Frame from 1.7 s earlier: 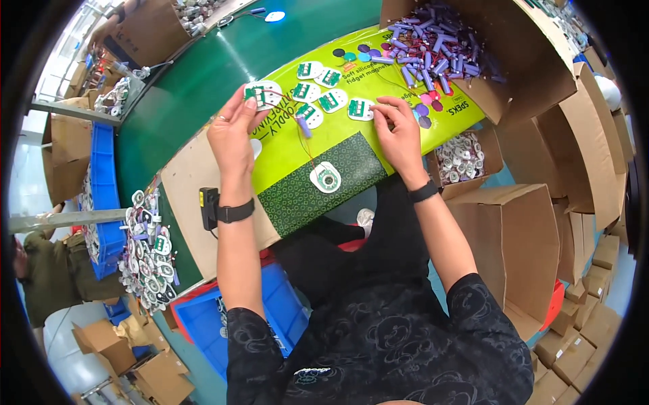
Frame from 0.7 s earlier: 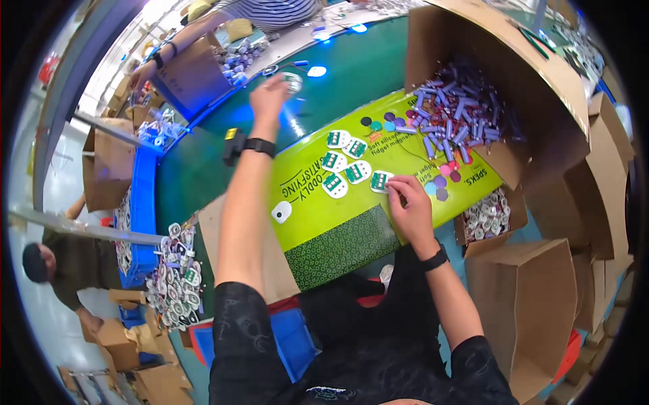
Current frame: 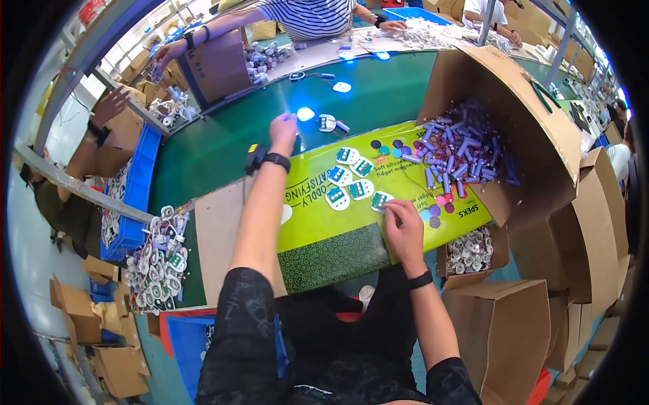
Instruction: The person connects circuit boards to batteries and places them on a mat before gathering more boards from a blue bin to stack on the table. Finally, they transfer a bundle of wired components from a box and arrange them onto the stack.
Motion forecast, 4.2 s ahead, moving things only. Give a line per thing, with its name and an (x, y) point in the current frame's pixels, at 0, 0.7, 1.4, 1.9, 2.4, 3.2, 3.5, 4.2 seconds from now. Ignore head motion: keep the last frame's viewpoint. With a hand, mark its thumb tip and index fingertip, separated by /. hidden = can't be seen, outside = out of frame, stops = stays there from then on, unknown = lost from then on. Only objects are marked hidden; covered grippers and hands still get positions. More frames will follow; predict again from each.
left hand: (293, 116)/(287, 113) (164, 361)/(158, 351) (265, 357)/(265, 357) (302, 380)/(303, 381) (230, 375)/(223, 367) (236, 379)/(228, 378) (248, 374)/(240, 373) (249, 371)/(246, 382)
right hand: (389, 211)/(387, 207) (396, 211)/(395, 205) (395, 213)/(394, 209) (390, 211)/(390, 207) (404, 210)/(419, 227) (354, 198)/(358, 167) (329, 194)/(311, 173) (239, 339)/(225, 322)

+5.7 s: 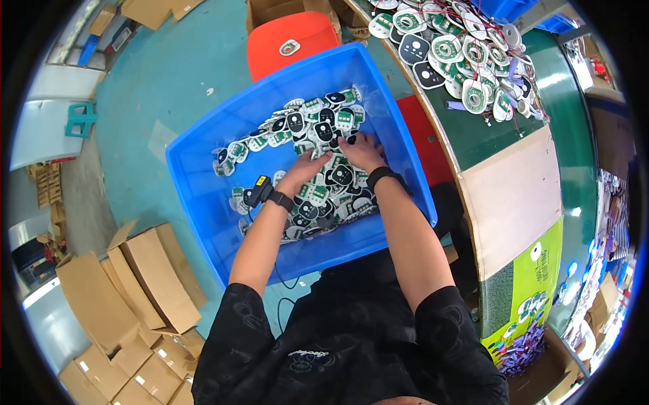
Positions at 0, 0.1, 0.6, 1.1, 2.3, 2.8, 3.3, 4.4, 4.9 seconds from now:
bunch of black, white and green circuit boards: (333, 177) (333, 178) (332, 195) (333, 201) (322, 214) (322, 215) (318, 214) (305, 196) (337, 169)
left hand: (327, 151)/(316, 149) (331, 156)/(316, 153) (342, 181)/(330, 171) (336, 197)/(317, 184) (329, 202)/(324, 193) (326, 199)/(327, 193) (326, 198)/(325, 188) (305, 172)/(306, 166) (346, 131)/(342, 122)
right hand: (339, 141)/(360, 134) (340, 141)/(357, 137) (335, 161)/(346, 166) (330, 178)/(347, 177) (317, 194)/(335, 193) (317, 192)/(333, 195) (313, 187)/(327, 193) (303, 161)/(297, 174) (341, 116)/(319, 134)

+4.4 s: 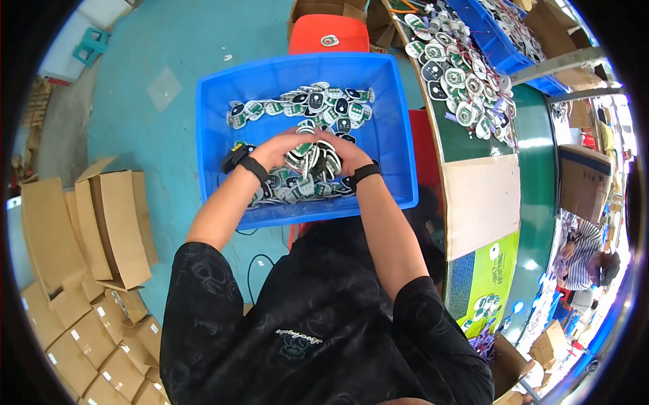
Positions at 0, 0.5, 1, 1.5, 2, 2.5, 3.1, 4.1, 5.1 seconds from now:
bunch of black, white and green circuit boards: (312, 157) (354, 128) (520, 239) (495, 282) (486, 282) stops
left hand: (317, 138)/(316, 136) (370, 110)/(366, 105) (536, 234)/(529, 227) (510, 280)/(507, 272) (505, 275)/(502, 263) (499, 269)/(501, 253) (508, 239)/(511, 225) (450, 305)/(490, 303) (440, 333)/(444, 352)
right hand: (316, 130)/(308, 140) (371, 98)/(351, 105) (543, 234)/(538, 223) (516, 280)/(507, 270) (519, 282)/(504, 274) (513, 294)/(503, 288) (444, 354)/(446, 345) (361, 348)/(361, 345) (379, 283)/(379, 281)

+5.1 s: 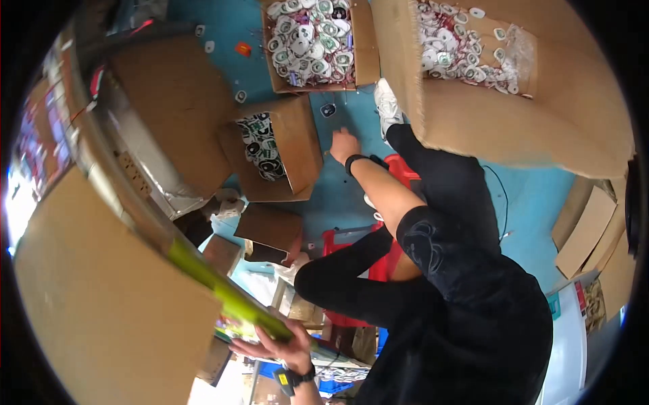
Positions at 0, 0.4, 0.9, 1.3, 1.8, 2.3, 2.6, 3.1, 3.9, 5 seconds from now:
single black and white circuit board: (329, 109) (332, 110) (325, 152) (317, 200) (260, 363) (278, 351) hidden hidden hidden hidden
bundle of white components with red wires: (451, 46) (451, 46) (451, 46) (451, 46) (451, 46) (451, 46) (451, 46) (451, 46) (443, 40) (430, 38)
left hand: (283, 319)/(253, 325) (305, 312)/(293, 305) (291, 321)/(255, 323) (279, 305)/(246, 314) (333, 355)/(320, 365) (334, 341)/(309, 354) (328, 352)/(314, 361) (417, 288)/(402, 289) (405, 80)/(384, 58) (413, 91)/(392, 66)
right hand: (336, 143)/(336, 140) (333, 124)/(331, 117) (333, 152)/(339, 142) (325, 205)/(327, 202) (279, 363)/(267, 359) (274, 353)/(265, 351) (376, 303)/(388, 284) unknown

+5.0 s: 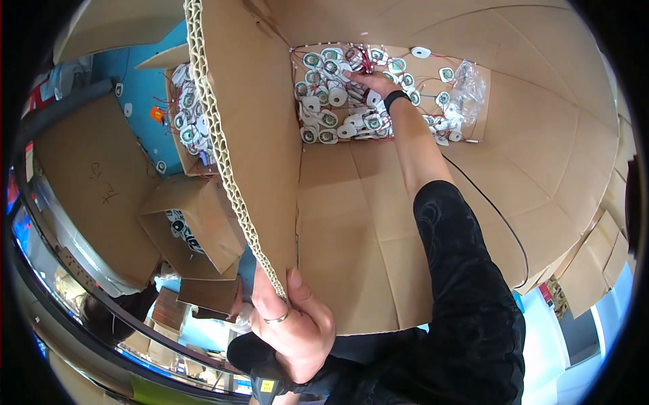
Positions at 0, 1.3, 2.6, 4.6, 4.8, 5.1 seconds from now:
bundle of white components with red wires: (357, 89) (435, 101) hidden outside outside outside
left hand: (292, 272)/(262, 251) (284, 245)/(257, 219) (329, 348)/(303, 341) (267, 401)/outside outside/(261, 398) outside
right hand: (346, 76)/(361, 76) (445, 93)/(450, 104) unknown

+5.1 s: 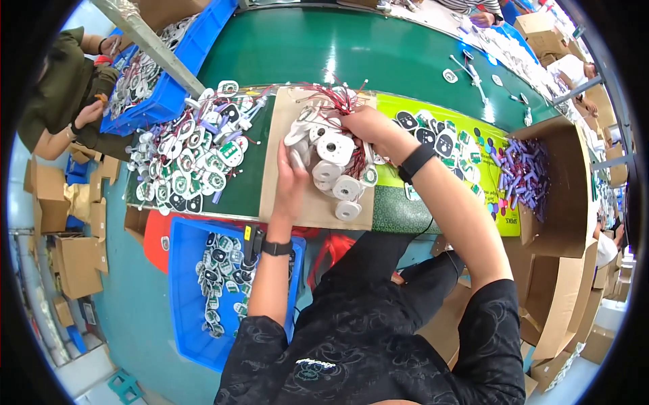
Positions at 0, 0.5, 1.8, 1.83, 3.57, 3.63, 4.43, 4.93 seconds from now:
red plastic stool: (332, 253) (332, 253) (332, 253) (332, 253) (332, 253) (332, 253) (357, 249) (304, 241)
left hand: (297, 169)/(282, 137) (338, 180)/(304, 134) (306, 178)/(268, 136) (305, 177)/(268, 137) (370, 220)/(373, 192) (369, 214)/(371, 190) (373, 193)/(367, 179) (371, 181)/(373, 168)
right hand: (340, 119)/(340, 129) (341, 131)/(351, 131) (372, 201)/(381, 186) (373, 201)/(381, 186) (380, 218)/(393, 206) (384, 215)/(393, 202) (393, 257)/(394, 250) (343, 262)/(347, 264)

